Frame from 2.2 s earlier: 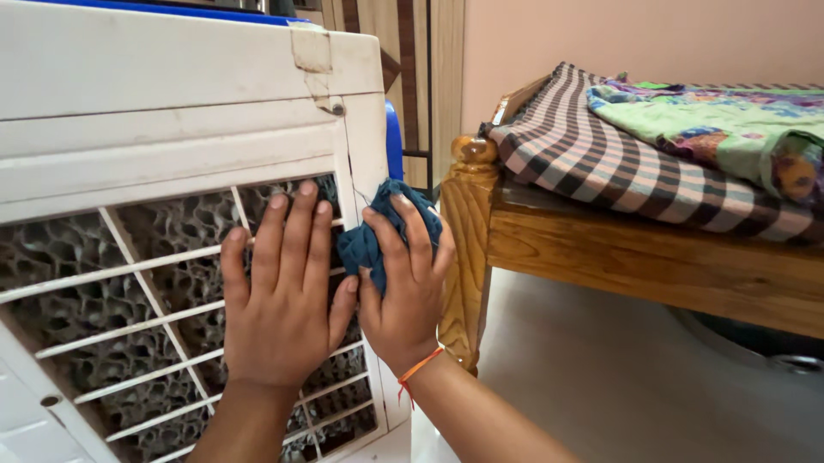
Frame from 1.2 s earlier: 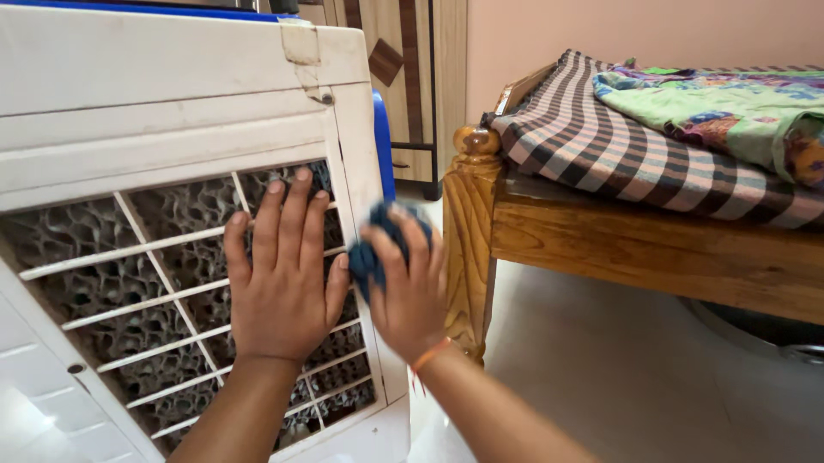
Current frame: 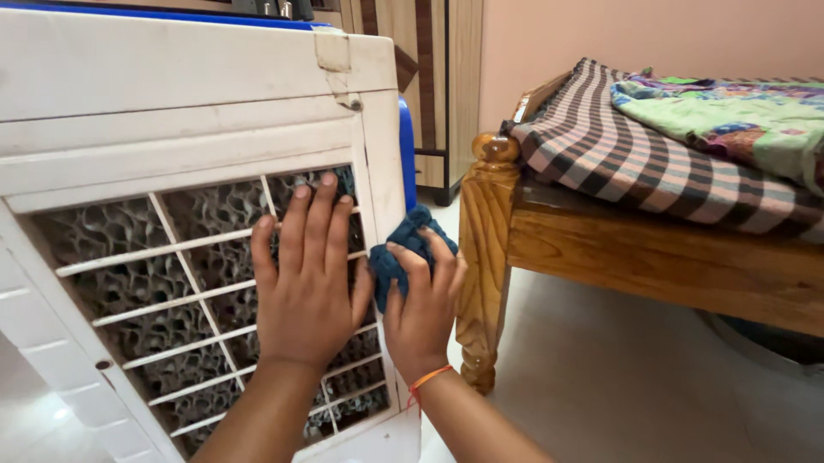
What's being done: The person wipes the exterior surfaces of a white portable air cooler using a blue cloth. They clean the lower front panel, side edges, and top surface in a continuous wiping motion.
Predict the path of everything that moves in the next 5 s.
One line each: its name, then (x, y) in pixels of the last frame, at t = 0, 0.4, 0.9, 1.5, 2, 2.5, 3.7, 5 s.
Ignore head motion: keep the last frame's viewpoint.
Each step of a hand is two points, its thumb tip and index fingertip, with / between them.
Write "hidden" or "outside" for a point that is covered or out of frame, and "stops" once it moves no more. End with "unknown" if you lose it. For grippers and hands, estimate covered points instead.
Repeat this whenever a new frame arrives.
blue cloth: (411, 252) (399, 162) (420, 298) (419, 307) (421, 347) (428, 390) (426, 380) (424, 363)
left hand: (362, 260)/(341, 200) (358, 259)/(336, 198) (395, 375)/(367, 308) (392, 407)/(362, 310) (392, 410)/(363, 311) (393, 414)/(362, 313) (389, 404)/(361, 310) (354, 384)/(363, 313)
right hand: (396, 276)/(392, 241) (388, 199)/(381, 161) (392, 342)/(406, 292) (412, 346)/(420, 309) (422, 380)/(414, 344) (430, 416)/(415, 384) (429, 406)/(412, 370) (431, 393)/(416, 357)

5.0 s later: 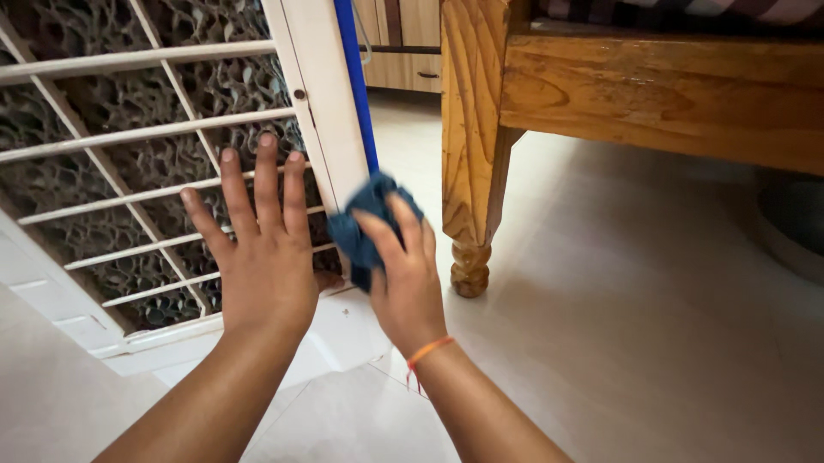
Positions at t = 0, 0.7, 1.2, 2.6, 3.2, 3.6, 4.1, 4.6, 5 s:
blue cloth: (373, 225) (364, 185) (372, 247) (374, 213) (362, 203) (375, 279) (396, 295) (358, 314) (347, 322)
left hand: (290, 249)/(289, 153) (304, 241)/(290, 154) (334, 277)/(286, 154) (327, 254)/(294, 147) (334, 269)/(283, 154) (340, 292)/(298, 195) (332, 352)/(316, 285) (349, 341)/(320, 283) (361, 349)/(318, 284)
right hand: (384, 264)/(359, 214) (372, 243)/(356, 186) (380, 278)/(362, 234) (379, 259)/(368, 214) (375, 264)/(364, 219) (381, 312)/(379, 267) (392, 308)/(428, 272) (327, 348)/(344, 311) (289, 386)/(305, 328)

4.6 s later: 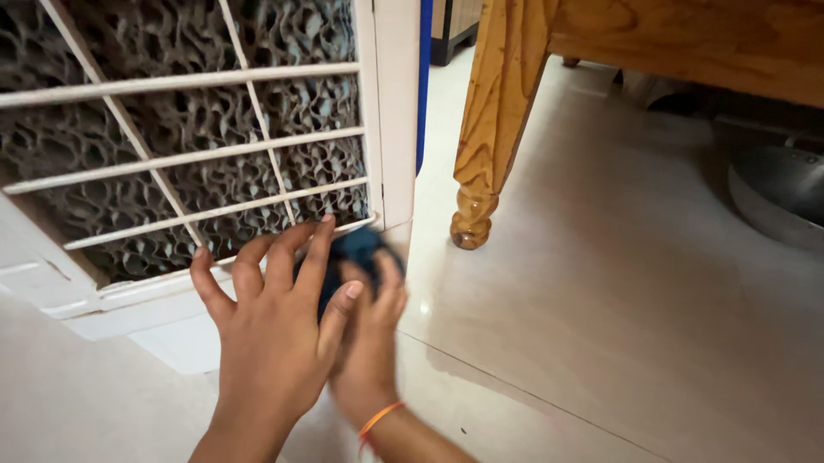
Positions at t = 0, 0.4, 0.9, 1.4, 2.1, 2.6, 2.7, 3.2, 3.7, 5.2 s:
blue cloth: (359, 262) (345, 270) (407, 258) (369, 270) (358, 277) (345, 278) (344, 283) (393, 259) (340, 275) (192, 319)
left hand: (359, 287)/(324, 223) (371, 297)/(322, 224) (380, 304)/(333, 227) (379, 307)/(331, 230) (374, 305)/(327, 233) (373, 305)/(325, 230) (372, 306)/(327, 228) (376, 306)/(328, 233) (370, 304)/(326, 231) outside/(39, 271)
right hand: (325, 298)/(343, 258) (281, 338)/(300, 275) (394, 299)/(397, 257) (342, 316)/(330, 288) (324, 313)/(329, 275) (285, 340)/(292, 285) (285, 347)/(288, 286) (393, 282)/(411, 236) (311, 315)/(322, 268) (168, 388)/(125, 375)

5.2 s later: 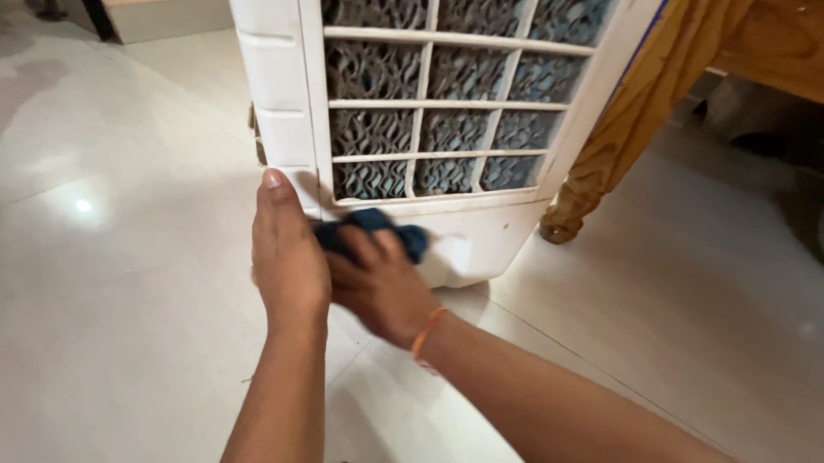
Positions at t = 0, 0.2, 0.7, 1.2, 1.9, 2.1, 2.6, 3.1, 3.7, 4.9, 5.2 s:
blue cloth: (369, 238) (341, 255) (413, 271) (296, 277) (407, 270) (358, 269) (539, 252) (535, 231) (519, 220) (516, 262) (533, 216)
left hand: (273, 176)/(287, 172) (278, 195)/(274, 184) (318, 203)/(248, 199) (328, 203)/(246, 200) (347, 219)/(252, 242) (352, 228)/(251, 249) (565, 282)/(502, 218) (535, 290)/(529, 217) (540, 282)/(534, 214) (533, 270)/(522, 186) (531, 272)/(524, 186)
right hand: (345, 292)/(315, 275) (296, 298)/(269, 270) (429, 304)/(397, 305) (317, 326)/(296, 309) (406, 316)/(379, 309) (343, 321)/(320, 303) (543, 290)/(528, 267) (535, 241)/(569, 218) (533, 224)/(526, 214) (518, 264)/(519, 245) (542, 220)/(538, 198)

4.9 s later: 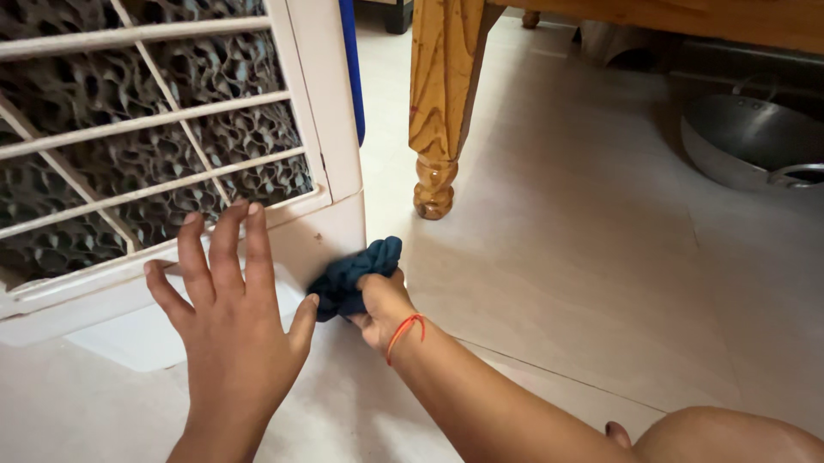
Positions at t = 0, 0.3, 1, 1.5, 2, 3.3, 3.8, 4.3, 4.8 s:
blue cloth: (353, 277) (340, 227) (331, 245) (338, 293) (348, 251) (361, 170) (358, 265) (370, 197) (367, 228)
right hand: (354, 278)/(353, 256) (349, 230)/(343, 205) (344, 242)/(333, 235) (333, 284)/(326, 268) (349, 257)/(352, 230) (361, 176)/(387, 141) (362, 250)/(361, 239) (338, 244)/(397, 180) (350, 226)/(361, 196)

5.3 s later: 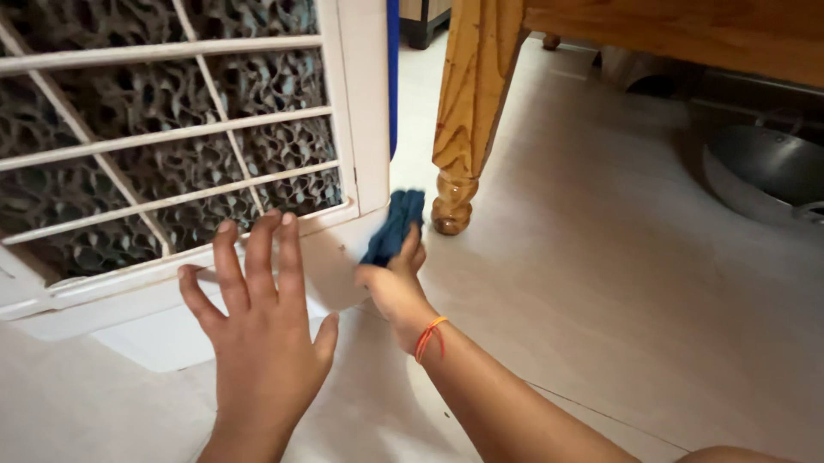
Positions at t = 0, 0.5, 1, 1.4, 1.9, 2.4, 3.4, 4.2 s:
blue cloth: (394, 229) (380, 236) (311, 257) (110, 319) (111, 327) (160, 312) (353, 271) (381, 231)
left hand: (335, 321)/(285, 224) (308, 274)/(270, 216) (106, 283)/(46, 284) outside outside outside (330, 305)/(253, 232) (337, 303)/(268, 232)
right hand: (360, 275)/(415, 225) (370, 239)/(408, 230) (231, 279)/(306, 256) (36, 431)/(35, 363) (136, 384)/(96, 373) (176, 383)/(134, 371) (381, 320)/(356, 312) (369, 272)/(398, 226)

